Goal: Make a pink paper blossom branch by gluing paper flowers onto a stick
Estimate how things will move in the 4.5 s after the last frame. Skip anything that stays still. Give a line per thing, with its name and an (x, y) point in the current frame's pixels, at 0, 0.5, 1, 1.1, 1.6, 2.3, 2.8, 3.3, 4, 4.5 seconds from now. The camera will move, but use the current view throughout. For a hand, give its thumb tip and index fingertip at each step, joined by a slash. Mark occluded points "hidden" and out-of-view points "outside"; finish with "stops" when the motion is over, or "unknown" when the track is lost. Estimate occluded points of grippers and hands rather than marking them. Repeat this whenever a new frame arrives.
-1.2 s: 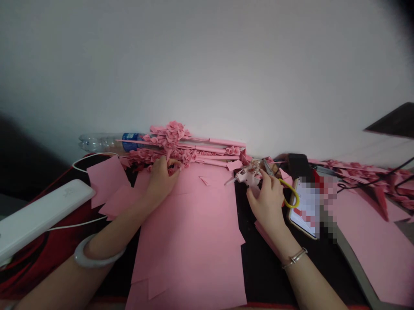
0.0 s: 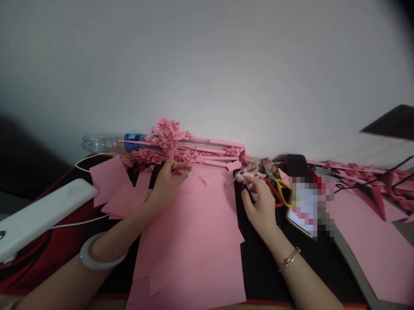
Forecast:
pink paper blossom branch: (169, 138) (192, 164) (199, 164) (199, 164) (187, 152) (197, 146) (204, 151) (200, 149) (188, 144) (196, 145)
small pink paper flower: (189, 170) (214, 196) (214, 199) (215, 199) (221, 191) (215, 173) stops
left hand: (189, 172)/(183, 168) (215, 194)/(205, 197) (216, 202)/(201, 201) (216, 202)/(201, 201) (201, 183)/(198, 183) (185, 171)/(183, 171) (186, 174)/(186, 174) (183, 172)/(182, 173) (185, 173)/(183, 169) (188, 175)/(182, 173)
right hand: (247, 188)/(242, 178) (220, 204)/(216, 199) (221, 203)/(217, 202) (222, 202)/(217, 203) (230, 194)/(225, 196) (226, 194)/(219, 186) (226, 196)/(218, 191) stops

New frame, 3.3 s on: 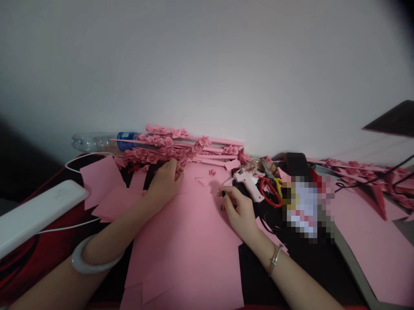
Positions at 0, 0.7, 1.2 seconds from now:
pink paper blossom branch: (197, 148) (184, 142) (193, 144)

